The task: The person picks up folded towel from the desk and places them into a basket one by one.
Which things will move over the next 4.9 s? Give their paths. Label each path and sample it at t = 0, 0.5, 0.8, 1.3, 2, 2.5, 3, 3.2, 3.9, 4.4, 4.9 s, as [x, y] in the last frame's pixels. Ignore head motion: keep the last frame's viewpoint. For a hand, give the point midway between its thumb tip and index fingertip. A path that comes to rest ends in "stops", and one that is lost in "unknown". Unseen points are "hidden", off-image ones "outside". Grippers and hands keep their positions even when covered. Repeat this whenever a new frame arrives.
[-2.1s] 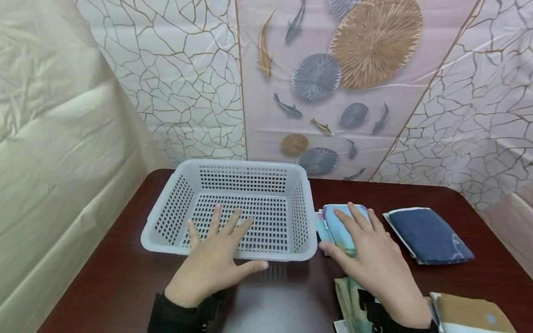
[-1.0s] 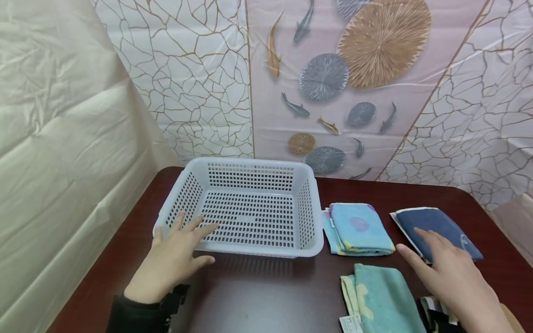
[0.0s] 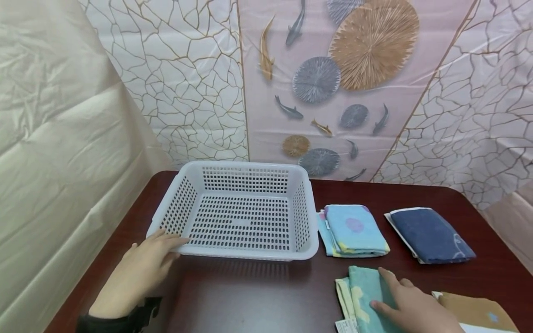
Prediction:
green and yellow folded towel: [375, 303] [367, 303] [353, 301] [327, 309] [283, 307] [266, 303] stops
left hand: [190, 246] [191, 247] [190, 248] [190, 248] [190, 248] [190, 248] [197, 244] [200, 247] [202, 275] [233, 281] [241, 276]
right hand: [378, 288] [367, 287] [353, 282] [327, 291] [287, 285] [274, 276] [290, 268] [299, 269] [307, 275] [306, 280] [300, 286]

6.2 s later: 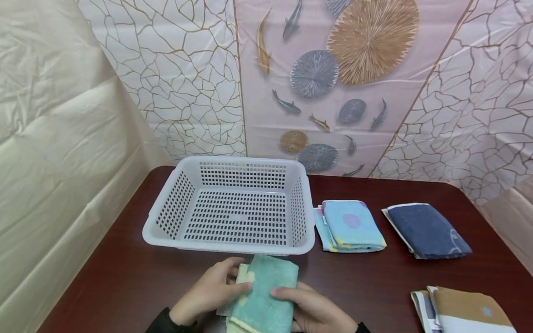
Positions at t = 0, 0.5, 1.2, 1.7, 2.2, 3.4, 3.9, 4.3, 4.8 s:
green and yellow folded towel: [265, 296] [266, 295] [266, 294] [266, 293] [266, 293] [261, 265] [261, 239] [256, 219] [244, 209]
left hand: [254, 270] [257, 270] [258, 271] [250, 261] [255, 272] [249, 242] [251, 219] [245, 203] [234, 192]
right hand: [272, 284] [271, 290] [276, 272] [287, 266] [285, 268] [283, 234] [284, 215] [278, 199] [265, 188]

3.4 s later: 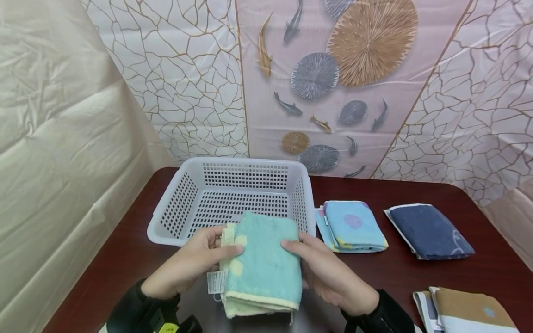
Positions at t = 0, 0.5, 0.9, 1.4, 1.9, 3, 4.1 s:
green and yellow folded towel: [262, 264] [263, 238] [258, 219] [246, 209] [240, 201] [240, 192] [240, 196]
left hand: [250, 241] [253, 219] [247, 203] [236, 193] [231, 187] [231, 180] [231, 185]
right hand: [284, 233] [285, 215] [279, 199] [267, 188] [261, 182] [260, 175] [255, 183]

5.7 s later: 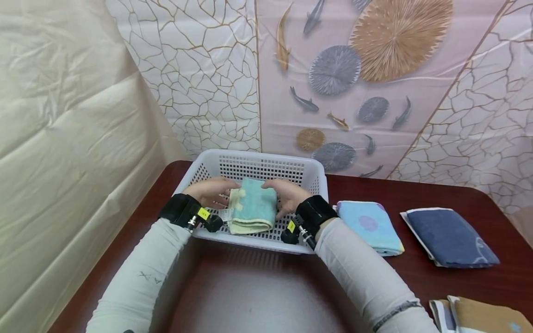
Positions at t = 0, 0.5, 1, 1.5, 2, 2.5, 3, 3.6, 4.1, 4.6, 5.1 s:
left hand: [242, 185] [241, 184] [244, 182] [250, 183] [245, 188] [239, 199] [235, 212] [218, 227] [214, 234] [215, 235] [204, 234]
right hand: [274, 184] [276, 184] [275, 182] [274, 182] [272, 177] [286, 163] [319, 152] [350, 166] [354, 191] [363, 210] [369, 209]

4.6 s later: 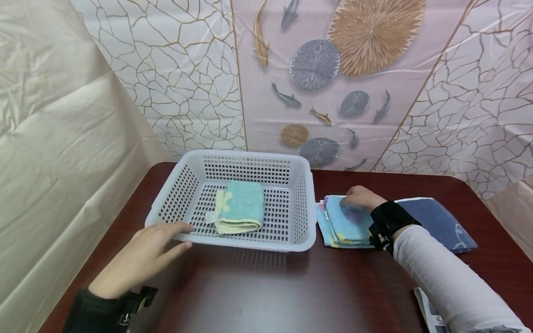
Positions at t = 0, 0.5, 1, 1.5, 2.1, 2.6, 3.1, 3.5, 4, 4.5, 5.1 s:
light blue folded towel with purple dot: [351, 222] [351, 221] [352, 222] [352, 227] [352, 238] [350, 242] [347, 252] [346, 259] [342, 265] [338, 269] [330, 276]
left hand: [199, 237] [188, 236] stops
right hand: [348, 204] [354, 203] [355, 205] [355, 208] [352, 216] [353, 218] [351, 227] [349, 233] [346, 238] [343, 243] [336, 248]

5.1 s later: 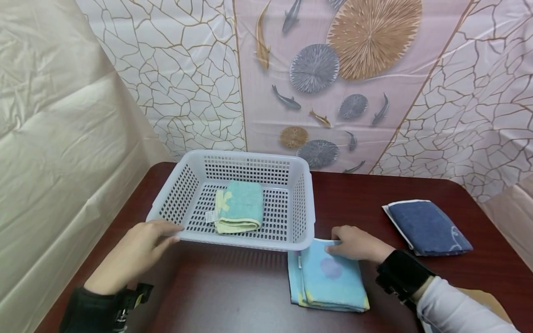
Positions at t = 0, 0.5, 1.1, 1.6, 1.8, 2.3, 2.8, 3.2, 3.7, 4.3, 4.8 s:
light blue folded towel with purple dot: [327, 275] [321, 279] [300, 292] [288, 292] [283, 292] [281, 290] stops
right hand: [333, 248] [328, 251] [311, 265] [294, 248] [292, 244] [291, 241] [292, 244] [320, 245] [330, 252] [323, 266] [317, 267]

